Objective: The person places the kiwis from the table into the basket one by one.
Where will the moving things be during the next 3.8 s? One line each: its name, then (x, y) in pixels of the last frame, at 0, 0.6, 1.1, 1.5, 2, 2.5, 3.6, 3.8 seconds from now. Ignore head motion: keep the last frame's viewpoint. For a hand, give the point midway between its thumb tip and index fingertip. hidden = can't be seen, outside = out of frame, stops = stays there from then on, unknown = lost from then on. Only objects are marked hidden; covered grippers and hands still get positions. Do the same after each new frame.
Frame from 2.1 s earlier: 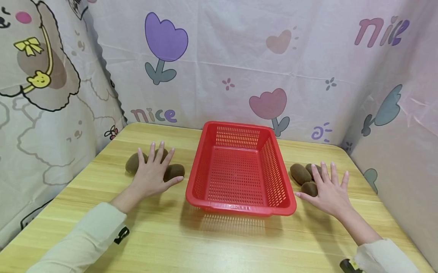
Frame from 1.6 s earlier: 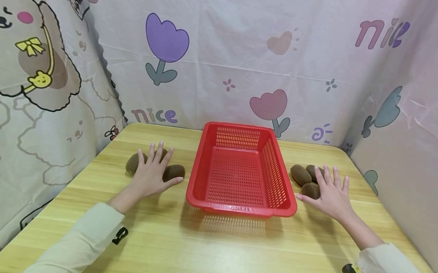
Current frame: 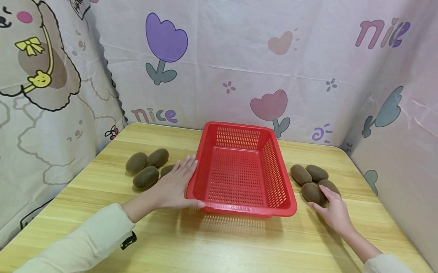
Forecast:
brown kiwi: (313, 194) (313, 195) (311, 197) (312, 190) (312, 177) (300, 162) (238, 173) (234, 181)
right hand: (313, 197) (314, 198) (313, 199) (315, 194) (314, 179) (301, 164) (235, 174) (232, 182)

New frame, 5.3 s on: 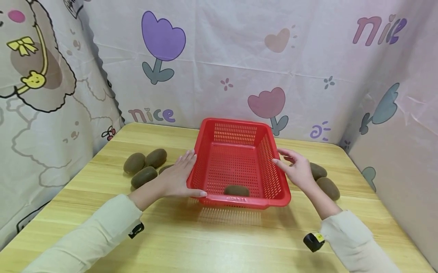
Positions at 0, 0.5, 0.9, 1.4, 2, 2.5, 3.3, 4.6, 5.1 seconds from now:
brown kiwi: (297, 174) (297, 174) (297, 173) (298, 173) (297, 174) (297, 171) (296, 157) (245, 168) (242, 178)
right hand: (273, 156) (290, 159) (295, 166) (297, 169) (295, 172) (297, 170) (295, 156) (240, 168) (237, 178)

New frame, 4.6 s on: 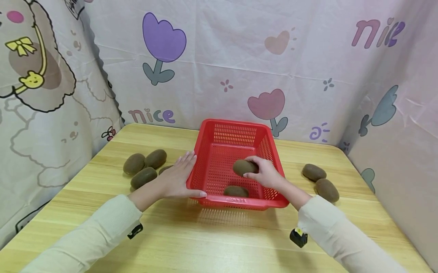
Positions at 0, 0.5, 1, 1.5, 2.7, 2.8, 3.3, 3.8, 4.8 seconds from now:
brown kiwi: (245, 168) (241, 179) (244, 182) stops
right hand: (240, 169) (237, 179) (240, 172) (260, 158) (304, 168) (310, 171) (320, 177) (325, 182) (328, 190)

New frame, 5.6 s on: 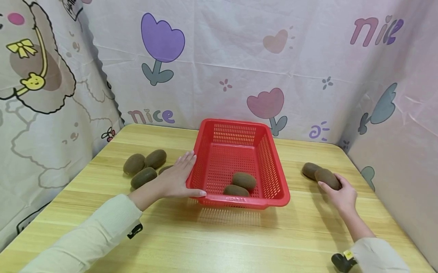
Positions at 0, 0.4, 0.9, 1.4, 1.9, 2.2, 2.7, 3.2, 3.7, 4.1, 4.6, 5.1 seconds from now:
brown kiwi: (327, 179) (321, 174) (310, 165) (294, 155) (276, 152) (264, 154) (253, 160) (250, 165) (253, 171) stops
right hand: (327, 179) (320, 174) (309, 163) (291, 154) (272, 151) (259, 154) (247, 161) (247, 167) (246, 162) (253, 151) (266, 149) (280, 152)

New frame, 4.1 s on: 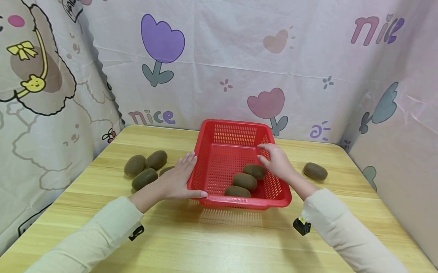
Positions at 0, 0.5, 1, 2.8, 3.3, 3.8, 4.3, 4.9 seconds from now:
right hand: (255, 152) (267, 150) (282, 152) (313, 169) (316, 172) (316, 174) (313, 174) (310, 173)

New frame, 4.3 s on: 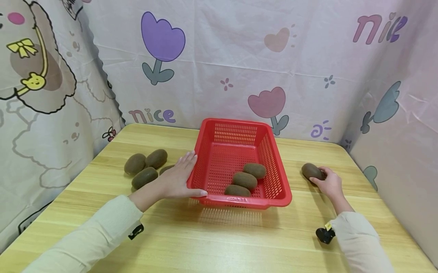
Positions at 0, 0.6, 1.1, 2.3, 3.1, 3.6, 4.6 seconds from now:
brown kiwi: (313, 173) (310, 172) (306, 168) (289, 157) (254, 169) (228, 181) (218, 185)
right hand: (314, 174) (310, 172) (308, 169) (289, 159) (252, 170) (224, 182) (212, 183)

